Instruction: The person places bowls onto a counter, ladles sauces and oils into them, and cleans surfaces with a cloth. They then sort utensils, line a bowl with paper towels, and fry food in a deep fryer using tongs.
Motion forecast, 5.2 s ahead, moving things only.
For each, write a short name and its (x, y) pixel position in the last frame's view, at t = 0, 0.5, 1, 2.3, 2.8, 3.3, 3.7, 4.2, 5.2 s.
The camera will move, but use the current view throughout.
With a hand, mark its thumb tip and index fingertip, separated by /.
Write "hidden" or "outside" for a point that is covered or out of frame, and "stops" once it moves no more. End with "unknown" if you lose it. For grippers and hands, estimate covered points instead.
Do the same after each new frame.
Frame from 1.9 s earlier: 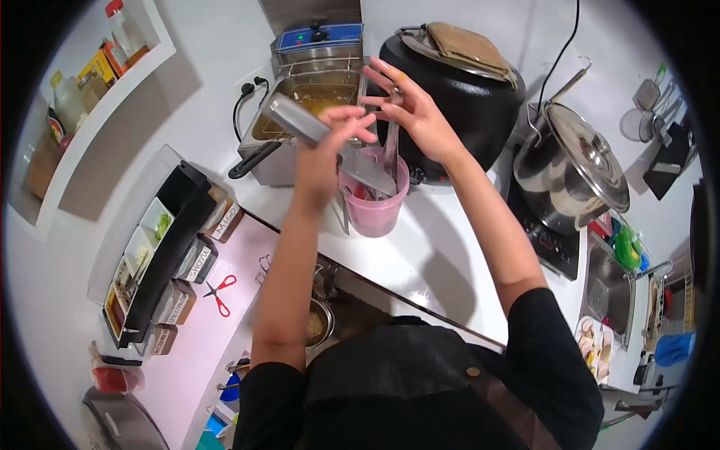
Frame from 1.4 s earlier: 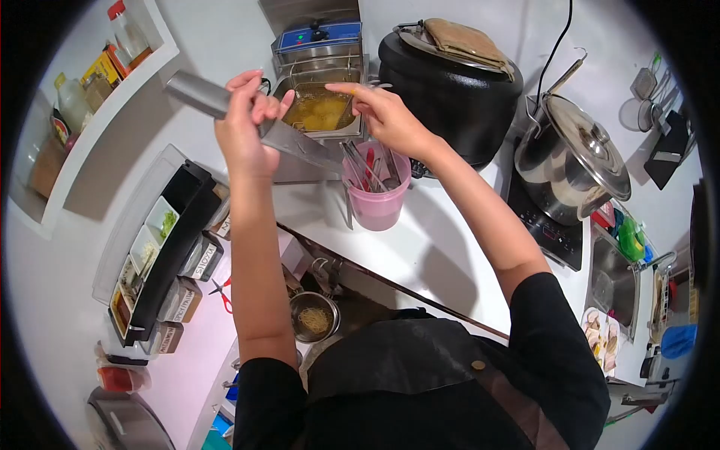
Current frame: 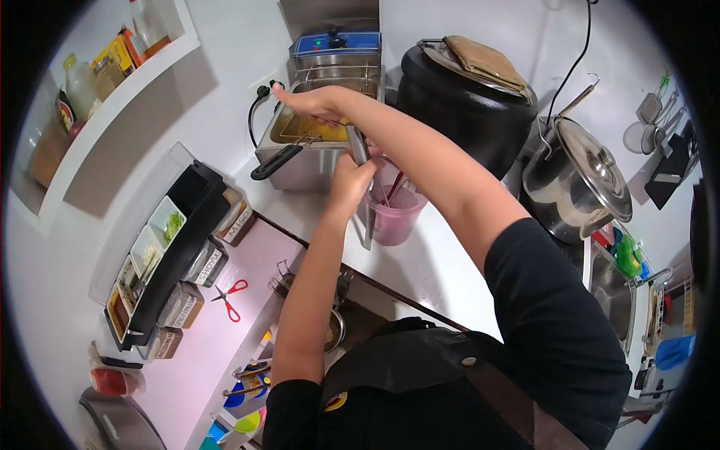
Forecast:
steel-handled kitchen knife: (363, 163) (366, 166) (363, 160) (402, 153) stops
long steel ladle: (388, 144) (385, 145) (440, 128) (542, 361) (263, 381) (264, 379) stops
red-handled scissors: (228, 297) (228, 297) (228, 297) (228, 297) (228, 297) (228, 297) (228, 297) (197, 414) hidden
left hand: (380, 159)/(382, 154) (375, 161)/(373, 145) (376, 168)/(369, 146) (549, 364)/(549, 345) (258, 395)/(259, 396) (283, 376)/(284, 379) (252, 316)/(229, 306) (233, 442)/(222, 434) unknown
right hand: (270, 88)/(302, 109) (273, 77)/(293, 97) outside (602, 358)/(595, 347) (402, 399)/(393, 394) (431, 338)/(426, 333) (349, 304)/(352, 309) (273, 360)/(258, 351) (345, 392)/(344, 388)

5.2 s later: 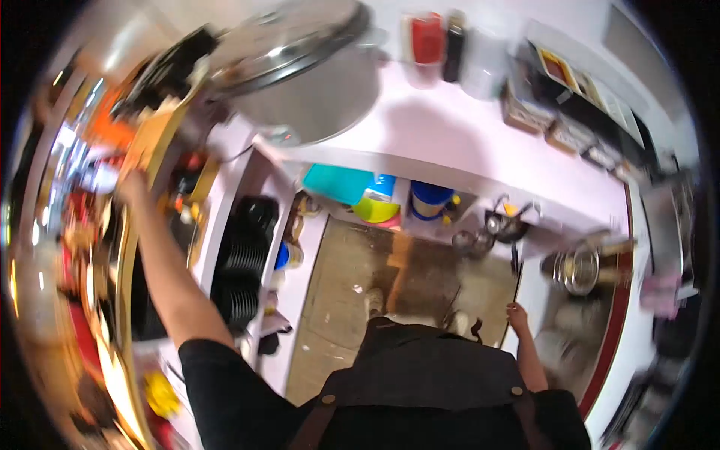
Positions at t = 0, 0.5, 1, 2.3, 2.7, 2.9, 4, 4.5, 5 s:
small steel ladle: (474, 294) (474, 294) (456, 304) (464, 341) (487, 275) (480, 215) hidden hidden hidden
left hand: (134, 162)/(137, 161) (297, 200)/(290, 189) (385, 305)/(388, 291) (431, 351)/(443, 338) (490, 282)/(485, 287) (478, 233)/(475, 234) (431, 412)/(433, 411) (282, 328)/(277, 322) (216, 255)/(220, 262)
right hand: (506, 310)/(505, 308) (459, 361)/(460, 360) (442, 326)/(447, 321) (460, 345)/(463, 346) (493, 353)/(504, 346) (477, 368)/(479, 365) (570, 292)/(568, 292) (505, 290)/(505, 290) (385, 295)/(387, 294)

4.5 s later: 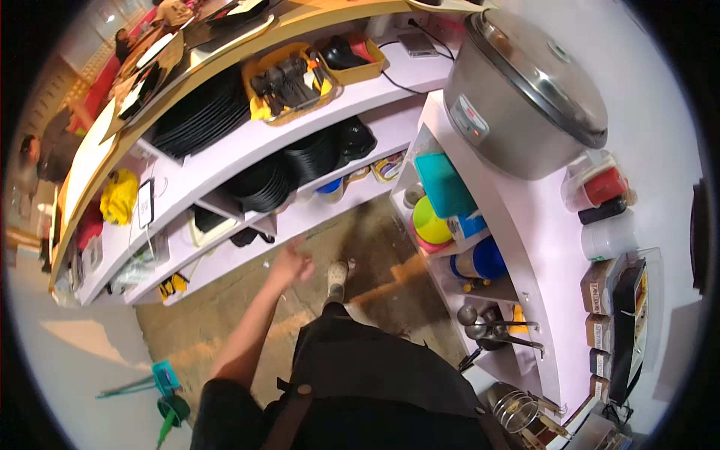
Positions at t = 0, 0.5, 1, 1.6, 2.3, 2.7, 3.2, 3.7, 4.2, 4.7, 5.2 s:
black ramen bowl: hidden hidden hidden (316, 151) (318, 159) (337, 204) (472, 363) outside outside stops
black ramen bowl: hidden hidden hidden hidden hidden hidden (465, 415) outside outside stops
black ramen bowl: hidden hidden hidden hidden hidden hidden (461, 398) outside outside outside outside
left hand: (303, 256)/(299, 244) (295, 136)/(290, 143) (289, 142)/(290, 146) (302, 163)/(286, 153) (314, 171)/(306, 167) (313, 225)/(314, 209) (448, 364)/(470, 346) outside outside outside unknown
right hand: (471, 381)/(468, 380) (402, 307)/(401, 307) (371, 191)/(369, 188) (346, 129)/(333, 132) (333, 138)/(329, 140) (364, 200)/(370, 186) (449, 436)/(467, 438) outside outside outside outside

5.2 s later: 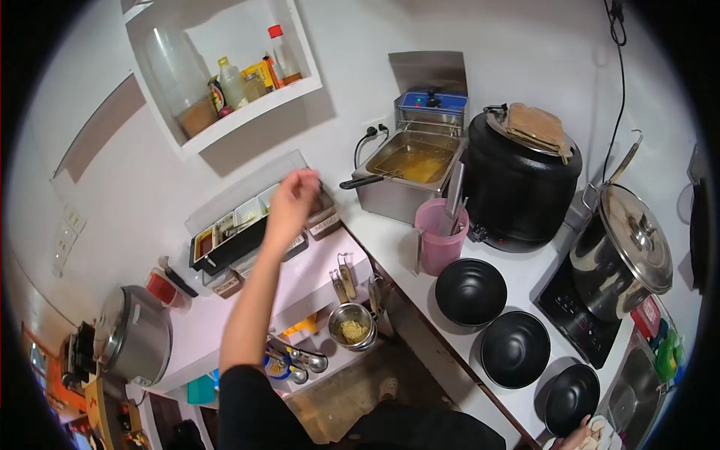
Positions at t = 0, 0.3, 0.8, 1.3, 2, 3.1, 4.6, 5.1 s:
red-capped glass oil bottle: (285, 56) (285, 56) (278, 55) (421, 158) (462, 423) (440, 273) (264, 49) (283, 58)
left hand: (313, 182)/(315, 174) (285, 69)/(276, 62) (276, 21)/(266, 26) (436, 114)/(448, 81) (479, 424)/(495, 400) (462, 291)/(468, 278) (249, 9)/(240, 9) (286, 33)/(273, 33)
right hand: (590, 411)/(584, 407) (589, 421)/(593, 424) outside (559, 268)/(575, 216) (516, 412)/(510, 396) outside (330, 190)/(357, 155) (417, 287)/(434, 269)

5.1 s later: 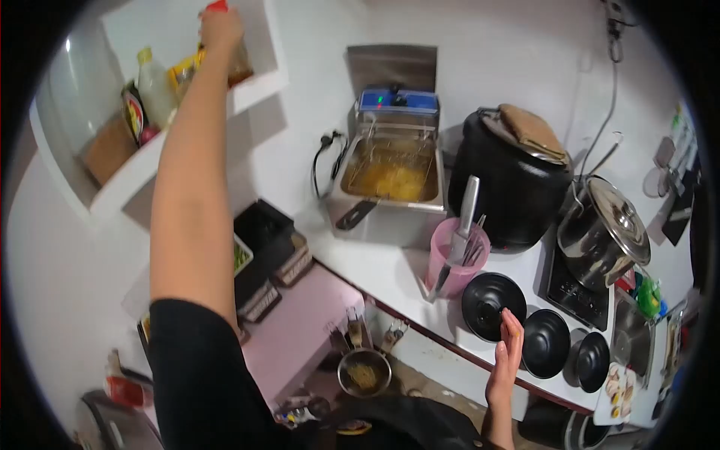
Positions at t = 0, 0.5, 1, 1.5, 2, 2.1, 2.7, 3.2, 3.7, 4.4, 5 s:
plastic shoyu sauce container: (259, 301) (259, 301) (258, 304) (258, 301) (262, 330) (263, 340) (269, 352) stops
clear rectangular container lid: hidden hidden hidden (253, 292) (252, 326) (252, 338) (265, 346) (263, 340) (231, 414) (204, 413) (204, 413)
left hand: (239, 10)/(218, 11) (222, 181)/(185, 139) outside (178, 353)/(167, 340) (188, 355)/(181, 346) (218, 360)/(213, 351) (239, 374)/(234, 365) (265, 390)/(268, 394) (228, 437)/(219, 430) (274, 426)/(271, 426) (268, 434)/(270, 435)
right hand: (504, 341)/(503, 314) (356, 347)/(343, 336) (260, 285)/(264, 282) (266, 281)/(266, 286) (287, 333)/(285, 324) (284, 351)/(283, 344) (259, 317)/(271, 290) (245, 303)/(256, 291) (236, 438)/(230, 429) (260, 430)/(243, 431) (272, 429)/(269, 420)

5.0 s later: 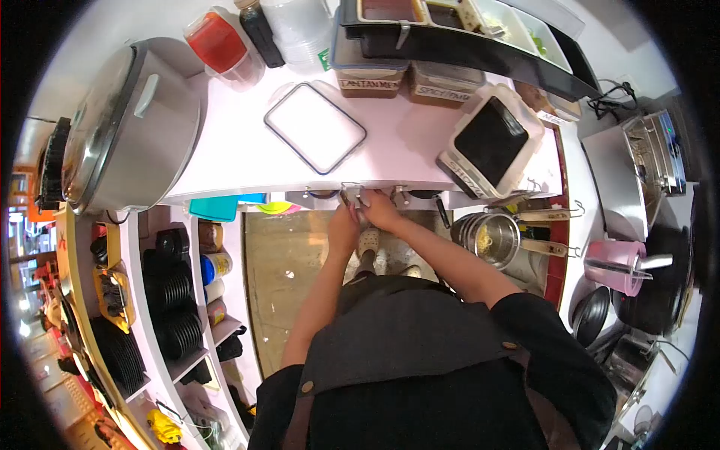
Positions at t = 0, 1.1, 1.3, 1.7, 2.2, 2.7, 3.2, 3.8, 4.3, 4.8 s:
long steel ladle: (350, 205) (319, 175) (489, 133) (509, 157) (545, 95) (549, 90) (535, 97) (532, 222) (565, 229) (500, 206)
black ramen bowl: (591, 317) (591, 317) (591, 317) (593, 317) (586, 331) (582, 233) (572, 208) (561, 176) (584, 204) (575, 298)
left hand: (354, 205)/(350, 206) (293, 175)/(300, 182) (502, 132)/(493, 131) (515, 157)/(522, 157) (557, 100)/(544, 107) (564, 106)/(548, 105) (551, 106)/(536, 113) (522, 233)/(536, 235) (543, 258)/(550, 257) (516, 203)/(510, 199)
right hand: (358, 201)/(362, 189) (439, 262)/(429, 250) (573, 305)/(562, 289) (585, 332)/(579, 326) (575, 356)/(577, 344) (603, 270)/(597, 246) (602, 240)/(587, 221) (606, 215)/(580, 181) (626, 247)/(605, 213) (584, 331)/(578, 317)

